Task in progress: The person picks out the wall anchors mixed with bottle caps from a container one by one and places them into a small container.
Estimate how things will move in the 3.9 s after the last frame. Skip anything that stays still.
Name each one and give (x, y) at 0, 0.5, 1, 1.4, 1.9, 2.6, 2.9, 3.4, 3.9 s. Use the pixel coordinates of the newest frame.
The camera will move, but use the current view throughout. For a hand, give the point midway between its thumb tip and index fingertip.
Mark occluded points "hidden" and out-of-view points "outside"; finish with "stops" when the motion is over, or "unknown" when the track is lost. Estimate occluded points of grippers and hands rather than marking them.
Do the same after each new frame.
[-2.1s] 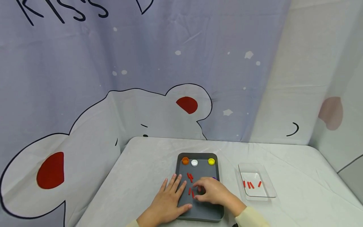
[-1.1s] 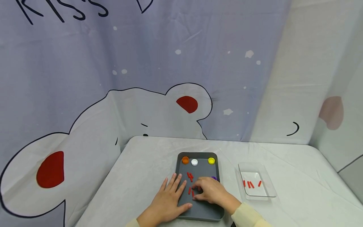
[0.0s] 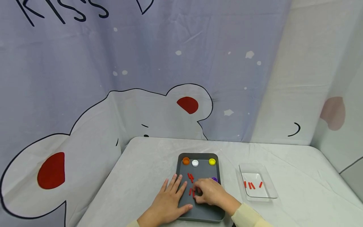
red wall anchor: (193, 194) (198, 189) (212, 179) (230, 173) (247, 169) (248, 179) stops
right hand: (192, 193) (197, 189) (211, 180) (229, 174) (246, 170) (250, 166) (241, 168) (222, 172) (208, 178)

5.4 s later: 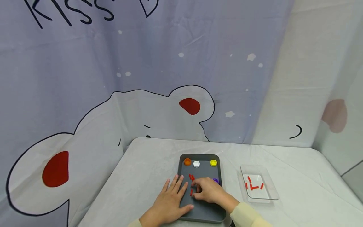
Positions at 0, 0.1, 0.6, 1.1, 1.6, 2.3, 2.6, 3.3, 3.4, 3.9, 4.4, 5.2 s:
red wall anchor: (191, 193) (191, 193) (191, 192) (192, 191) (192, 190) (206, 180) (212, 179) (230, 191) stops
right hand: (190, 190) (190, 190) (189, 190) (190, 190) (191, 189) (204, 181) (210, 179) (229, 175) (232, 175) (229, 184) (227, 193) (227, 193)

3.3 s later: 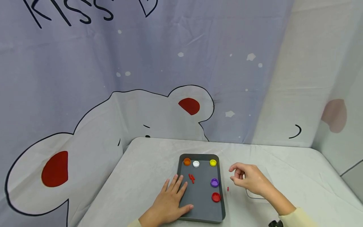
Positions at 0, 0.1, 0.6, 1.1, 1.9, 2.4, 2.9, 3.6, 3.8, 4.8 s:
right hand: (228, 175) (231, 175) (229, 184) (226, 193) (227, 193) (227, 193) (227, 193) (248, 172) (233, 169) (193, 175)

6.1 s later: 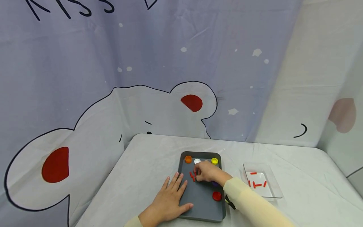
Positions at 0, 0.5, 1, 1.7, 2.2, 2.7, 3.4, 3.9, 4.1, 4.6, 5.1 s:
red wall anchor: (195, 174) (196, 172) (208, 168) (241, 166) (257, 168) hidden hidden hidden hidden hidden hidden
right hand: (194, 175) (194, 173) (206, 169) (238, 167) (255, 169) (245, 167) (213, 167) (199, 171) (196, 172) (192, 177) (192, 178)

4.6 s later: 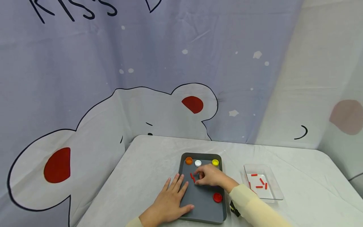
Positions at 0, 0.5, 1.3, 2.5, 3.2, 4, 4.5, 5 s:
red wall anchor: (194, 180) (194, 180) (194, 178) (242, 168) hidden hidden hidden hidden
right hand: (193, 178) (192, 179) (192, 178) (238, 169) (240, 170) (205, 168) (193, 173) (190, 175)

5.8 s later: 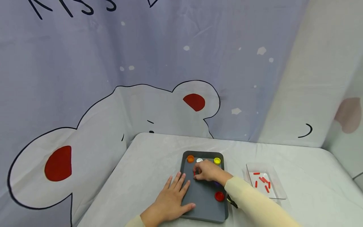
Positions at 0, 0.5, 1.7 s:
red wall anchor: (195, 173) (203, 172) (248, 170)
right hand: (192, 175) (201, 172) (245, 171)

